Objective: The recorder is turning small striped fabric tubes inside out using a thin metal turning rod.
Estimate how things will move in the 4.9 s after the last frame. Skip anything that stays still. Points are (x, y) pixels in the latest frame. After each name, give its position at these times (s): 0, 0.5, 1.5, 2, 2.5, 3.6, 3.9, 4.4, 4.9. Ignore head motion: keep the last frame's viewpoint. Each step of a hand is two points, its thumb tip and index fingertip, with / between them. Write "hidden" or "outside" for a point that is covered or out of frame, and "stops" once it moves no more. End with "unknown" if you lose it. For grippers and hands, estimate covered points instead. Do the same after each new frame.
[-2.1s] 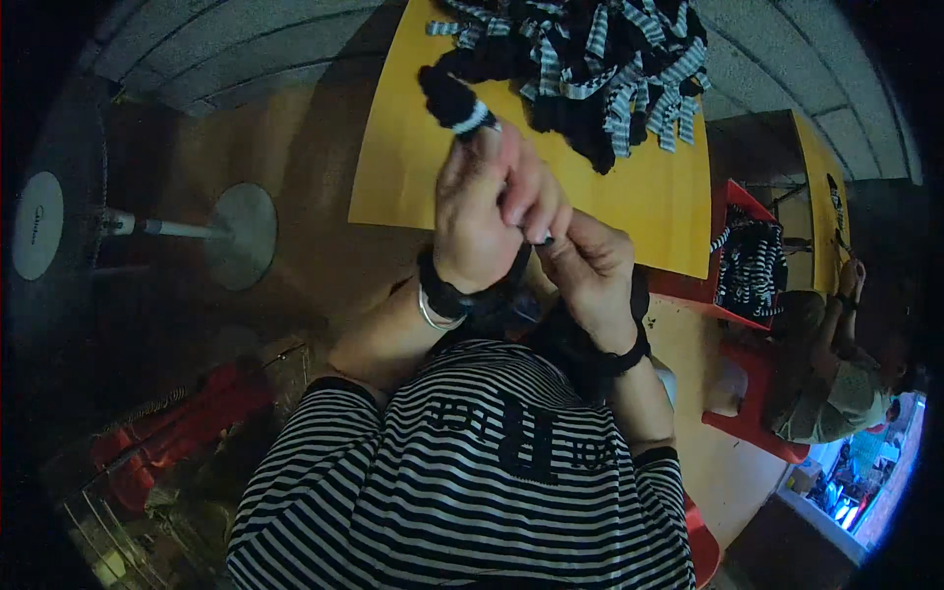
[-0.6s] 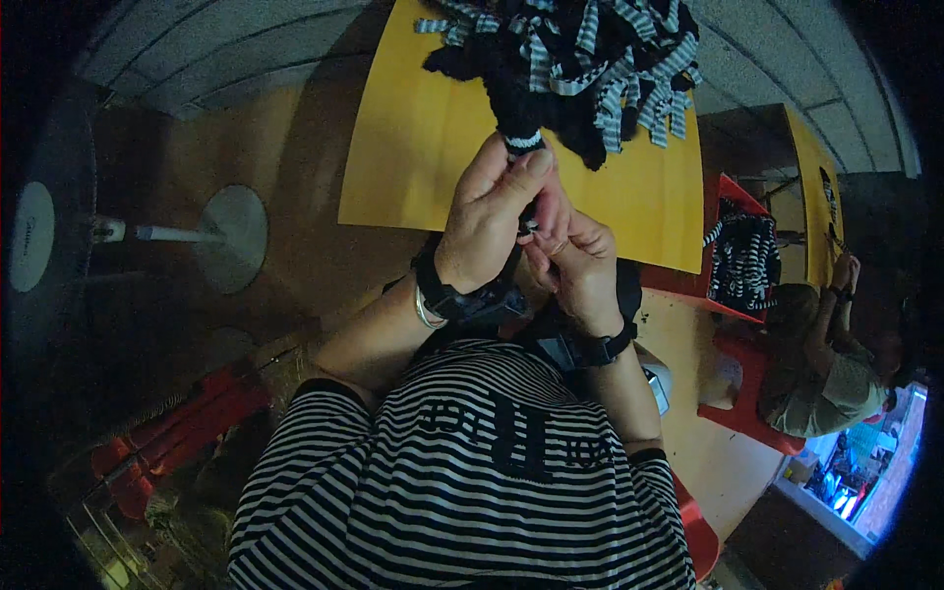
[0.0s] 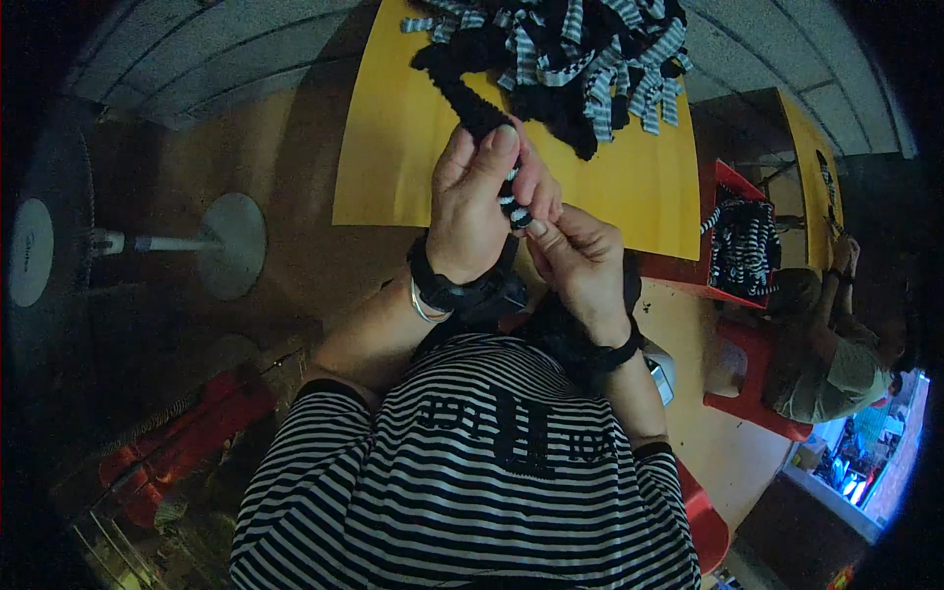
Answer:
striped fabric tube with black foot: (496, 145) (499, 167) (520, 159) (504, 143) (499, 150) (506, 190) (520, 177) (527, 176) (514, 183)
left hand: (499, 130)/(527, 153) (443, 106)/(476, 105) (527, 149)/(543, 137) (509, 133)/(531, 136) (525, 154)/(528, 185) (452, 107)/(470, 98) (491, 141)/(493, 141) (524, 150)/(510, 109) (525, 143)/(519, 125)
right hand: (532, 220)/(521, 233) (546, 246)/(534, 256) (558, 260)/(542, 268) (547, 262)/(532, 273) (540, 237)/(522, 248) (541, 263)/(526, 282) (544, 250)/(526, 267) (551, 255)/(531, 276) (547, 261)/(528, 281)

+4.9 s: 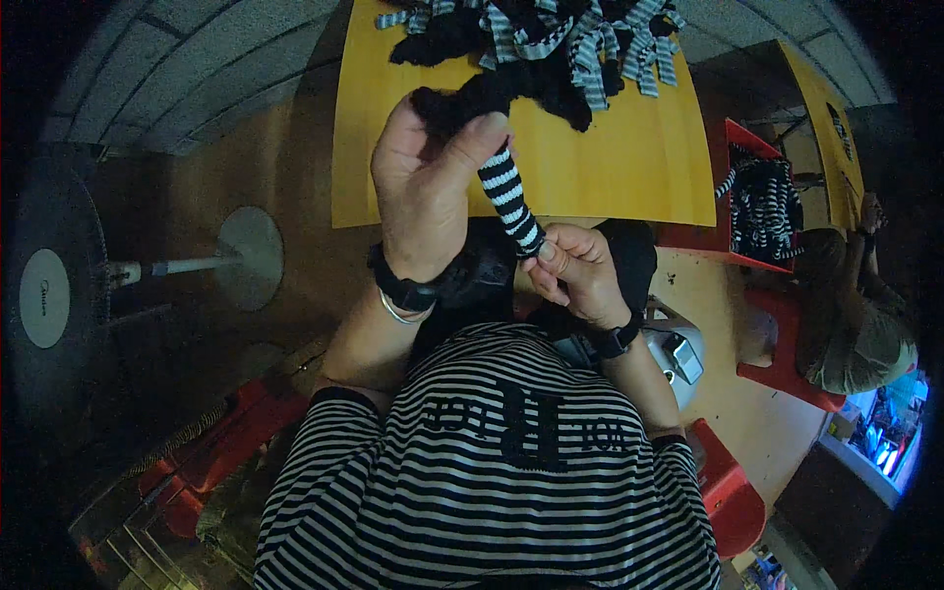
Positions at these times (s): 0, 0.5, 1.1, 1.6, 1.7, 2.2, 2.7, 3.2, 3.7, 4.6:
striped fabric tube with black foot: (494, 165) (511, 161) (474, 159) (495, 155) (487, 157) (513, 146) (446, 150) (514, 196) (764, 186) hidden
thin dark metal turning rod: hidden hidden hidden hidden hidden hidden (596, 250) (526, 195) (585, 174) (666, 149)
left hand: (490, 122)/(484, 104) (476, 124)/(498, 129) (400, 111)/(398, 92) (447, 126)/(421, 120) (442, 125)/(424, 120) (492, 137)/(502, 103) (427, 97)/(460, 109) (484, 136)/(506, 132) (484, 155)/(489, 150) (543, 34)/(533, 40)
right hand: (545, 243)/(528, 265) (537, 235)/(518, 258) (535, 244)/(520, 265) (536, 228)/(518, 244) (534, 236)/(515, 254) (542, 218)/(521, 240) (628, 286)/(621, 295) (537, 254)/(533, 234) (768, 203)/(768, 199) (652, 203)/(647, 212)

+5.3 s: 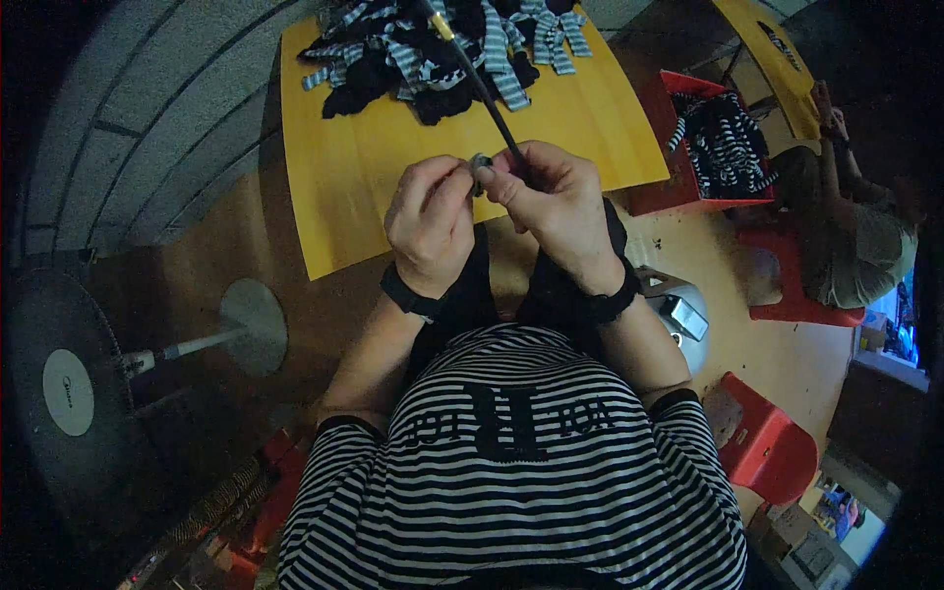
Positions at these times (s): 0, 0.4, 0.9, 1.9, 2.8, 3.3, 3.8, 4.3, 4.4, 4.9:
thin dark metal turning rod: (481, 88) (420, 154) (435, 167) (407, 119) (388, 95) (487, 94) (599, 94) (639, 105) (631, 105) (576, 118)
striped fabric tube with black foot: (479, 168) (477, 199) (485, 218) (438, 165) (402, 148) (488, 167) (592, 170) (613, 167) (607, 170) (555, 179)
left hand: (457, 187)/(467, 170) (474, 206)/(470, 195) (467, 220)/(471, 202) (415, 172)/(421, 170) (397, 162)/(400, 155) (493, 186)/(472, 179) (596, 187)/(583, 173) (613, 176)/(599, 165) (611, 181)/(597, 170) (544, 186)/(530, 184)
right hand: (485, 176)/(491, 180) (481, 212)/(485, 200) (498, 223)/(498, 212) (449, 168)/(457, 153) (411, 140)/(416, 147) (501, 155)/(500, 163) (598, 151)/(591, 156) (626, 162)/(620, 165) (619, 167)/(614, 169) (570, 181)/(570, 178)

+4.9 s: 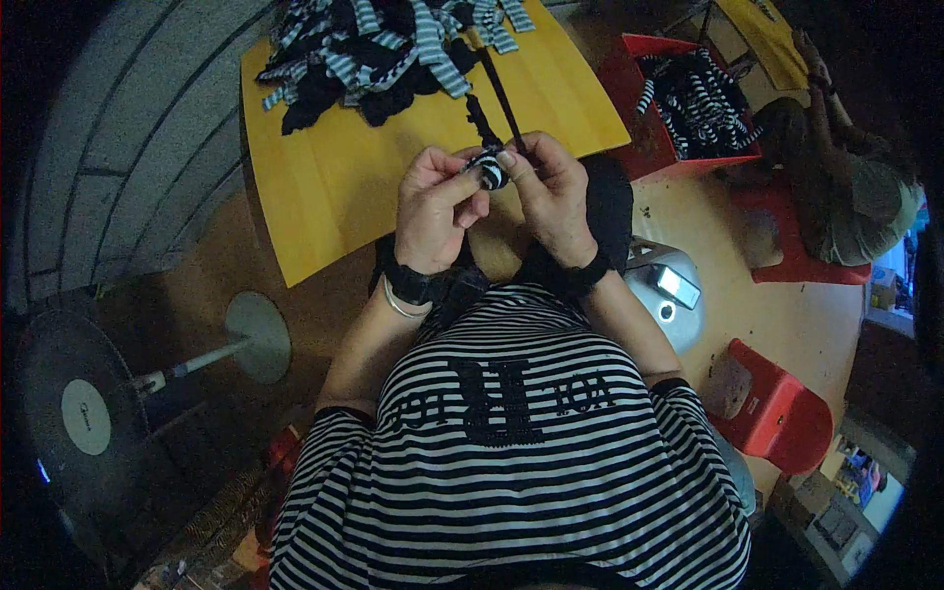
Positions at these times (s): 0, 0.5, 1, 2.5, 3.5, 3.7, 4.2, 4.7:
thin dark metal turning rod: (500, 94) (451, 102) (469, 90) (449, 157) (409, 126) (401, 129) (407, 140) (402, 138)
striped fabric tube with black foot: (487, 159) (439, 181) (477, 176) (370, 128) (342, 103) (338, 111) (323, 105) (301, 102)
left hand: (476, 168)/(461, 169) (443, 197)/(430, 189) (465, 196)/(463, 173) (333, 111)/(371, 98) (324, 83)/(369, 83) (293, 78)/(338, 79) (305, 72)/(347, 101) (295, 87)/(362, 110)
right hand: (502, 159)/(505, 155) (462, 171)/(463, 174) (477, 145)/(474, 147) (512, 198)/(503, 181) (465, 162)/(454, 145) (471, 162)/(456, 145) (451, 163)/(438, 148) (430, 157)/(416, 137)

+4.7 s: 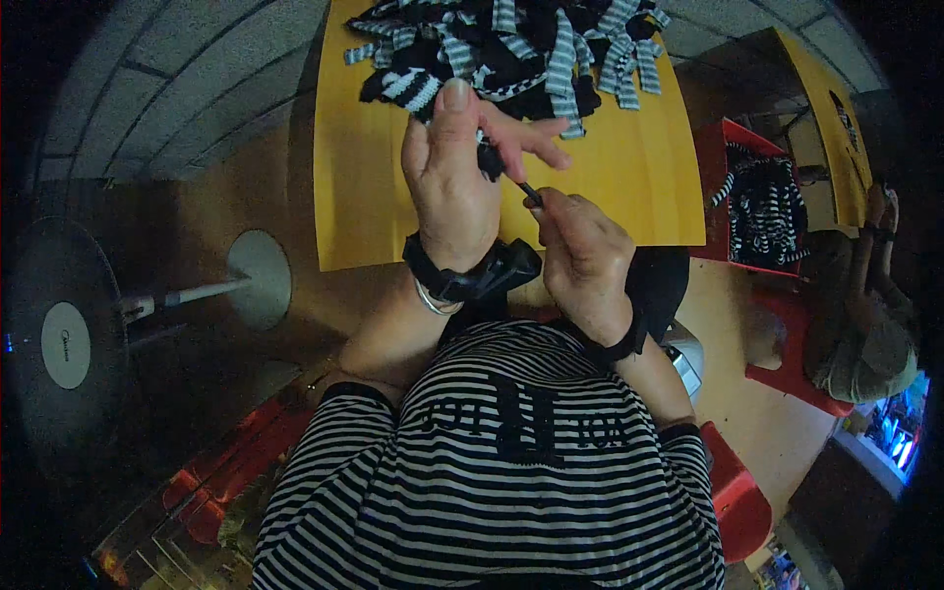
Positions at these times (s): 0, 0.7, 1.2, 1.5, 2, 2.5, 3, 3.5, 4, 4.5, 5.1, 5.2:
thin dark metal turning rod: (524, 187) (515, 179) (523, 189) (532, 175) (501, 175) (504, 189) (521, 196) (552, 212) (579, 226) hidden hidden hidden
striped fabric tube with black foot: (440, 112) (444, 112) (448, 103) (452, 99) (402, 98) (411, 103) (438, 108) (512, 130) (477, 141) (501, 146) (495, 156) (499, 168)
left hand: (441, 91)/(509, 155) (472, 108)/(546, 142) (469, 123)/(560, 165) (442, 101)/(526, 99) (366, 68)/(412, 71) (393, 74)/(444, 94) (428, 81)/(511, 122) (506, 118)/(552, 125) (419, 84)/(479, 91) (472, 98)/(515, 144) (403, 78)/(482, 110) (422, 81)/(486, 146)
right hand: (543, 220)/(542, 196) (513, 200)/(520, 191) (537, 214)/(530, 232) (559, 202)/(549, 218) (578, 270)/(563, 272) (553, 255)/(547, 263) (548, 238)/(546, 244) (559, 214)/(553, 216) (594, 250)/(587, 261) (574, 244)/(571, 249) (595, 240)/(594, 250) (597, 238)/(597, 248)

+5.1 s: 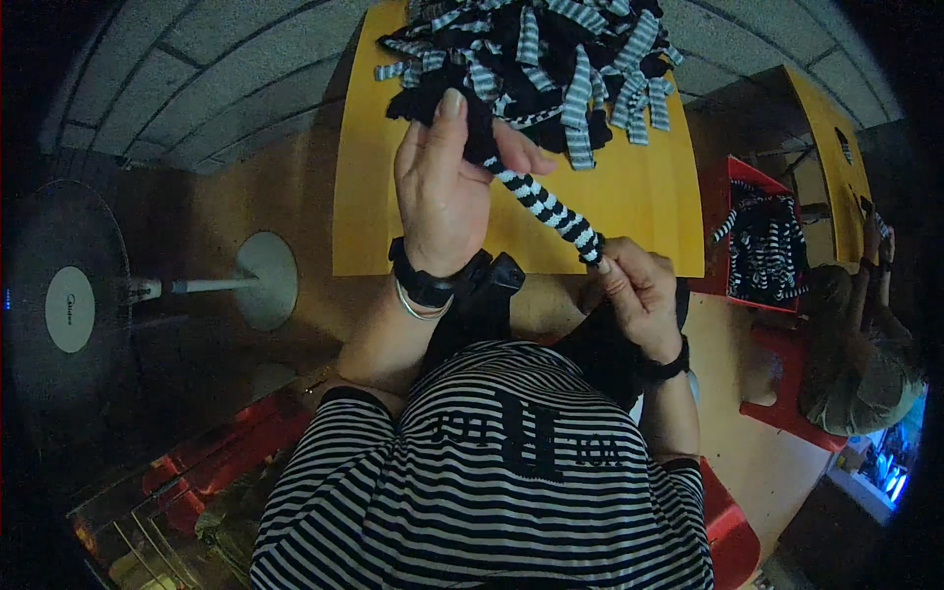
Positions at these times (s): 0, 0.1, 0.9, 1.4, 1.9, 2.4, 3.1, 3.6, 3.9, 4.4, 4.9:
striped fabric tube with black foot: (510, 177) (513, 189) (514, 161) (555, 159) (544, 161) (558, 164) (559, 177) (548, 189) (542, 197) (533, 193) (537, 206)
left hand: (436, 100)/(502, 135) (453, 104)/(504, 167) (414, 99)/(447, 86) (518, 150)/(504, 141) (480, 115)/(483, 80) (517, 156)/(516, 140) (539, 154)/(533, 129) (507, 140)/(522, 118) (520, 131)/(544, 132) (517, 133)/(546, 161) (508, 121)/(532, 145)
right hand: (596, 262)/(595, 271) (598, 259)/(598, 270) (594, 271)/(582, 287) (589, 272)/(578, 281) (608, 278)/(604, 273) (599, 269)/(599, 265) (601, 276)/(609, 265) (591, 272)/(582, 278) (604, 273)/(610, 269) (589, 274)/(575, 291) (594, 280)/(598, 271)

